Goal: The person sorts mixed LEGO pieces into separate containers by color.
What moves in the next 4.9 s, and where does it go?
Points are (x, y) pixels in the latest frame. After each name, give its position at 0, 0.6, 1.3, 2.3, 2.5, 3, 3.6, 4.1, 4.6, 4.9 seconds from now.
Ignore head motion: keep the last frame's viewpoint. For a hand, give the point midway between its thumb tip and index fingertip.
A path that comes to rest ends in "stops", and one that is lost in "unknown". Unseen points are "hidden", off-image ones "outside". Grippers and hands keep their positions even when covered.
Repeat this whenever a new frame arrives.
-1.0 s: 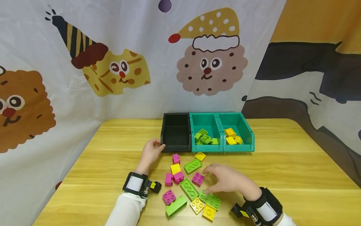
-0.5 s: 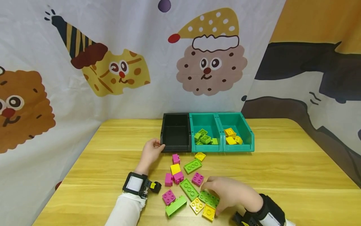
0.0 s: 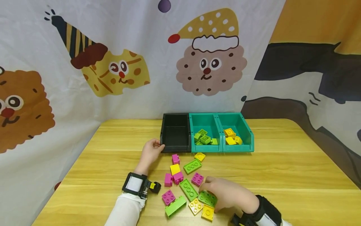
green 2x4 LEGO plate: (208, 198) (206, 196) (205, 172) (201, 134) (200, 134) (199, 135) (197, 136) stops
right hand: (208, 206) (207, 201) (203, 172) (202, 132) (201, 133) (199, 136) (199, 135) (200, 135) (205, 142) (207, 147)

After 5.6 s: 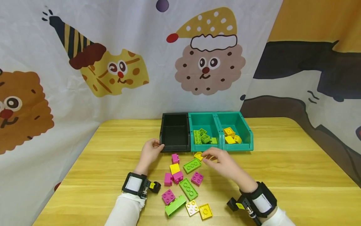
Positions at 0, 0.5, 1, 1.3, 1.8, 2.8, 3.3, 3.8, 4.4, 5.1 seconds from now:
yellow square LEGO plate: (205, 211) (205, 211) (205, 211) (205, 211) (205, 209) (208, 190) (215, 169) (230, 138) stops
right hand: (204, 160) (199, 183) (205, 210) (206, 215) (203, 216) (206, 196) (214, 173) (232, 140) (234, 134) (231, 135)

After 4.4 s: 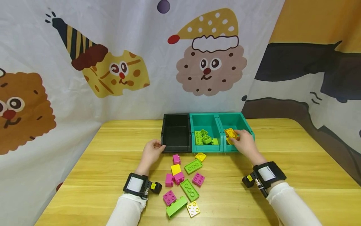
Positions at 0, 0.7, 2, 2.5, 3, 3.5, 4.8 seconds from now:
small yellow LEGO piece: (201, 157) (201, 157) (201, 157) (200, 155) (207, 161) (210, 163) (232, 136)
right hand: (235, 135) (233, 136) (209, 156) (207, 161) (209, 164) (208, 165) (233, 137)

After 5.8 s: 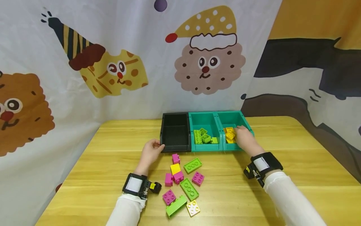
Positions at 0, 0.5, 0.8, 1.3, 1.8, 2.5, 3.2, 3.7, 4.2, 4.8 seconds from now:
pink LEGO brick: (169, 180) (169, 180) (169, 180) (169, 180) (169, 180) (169, 180) (169, 179) (168, 180) (167, 178) (168, 147)
left hand: (164, 146) (164, 146) (164, 145) (164, 146) (163, 145) (167, 150) (174, 181) (173, 185) (172, 181) (171, 147)
right hand: (238, 131) (257, 126) (257, 135) (254, 142) stops

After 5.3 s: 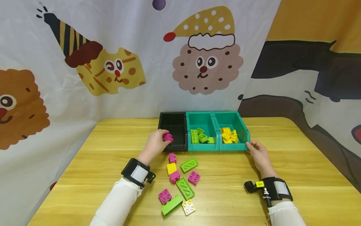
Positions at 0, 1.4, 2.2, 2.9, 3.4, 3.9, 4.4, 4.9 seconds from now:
pink LEGO brick: (168, 137) (175, 138) stops
pink LEGO brick: (174, 177) (174, 177) (174, 177) (175, 175) (175, 175) (174, 174) (170, 169) (168, 139)
left hand: (171, 137) (178, 134) (180, 156) (180, 177) (179, 177) (177, 176) (174, 169) (171, 140)

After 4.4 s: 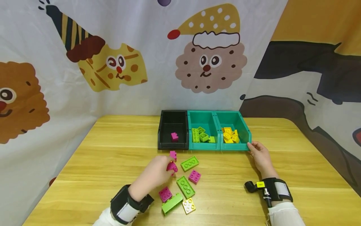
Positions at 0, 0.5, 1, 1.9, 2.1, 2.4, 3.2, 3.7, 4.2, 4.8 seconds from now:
pink LEGO brick: (172, 168) (170, 138) (171, 135) hidden hidden hidden (170, 137) stops
left hand: (175, 168) (173, 138) (173, 135) (174, 135) (174, 136) (176, 135) (178, 150) (181, 179) (175, 191) (174, 196)

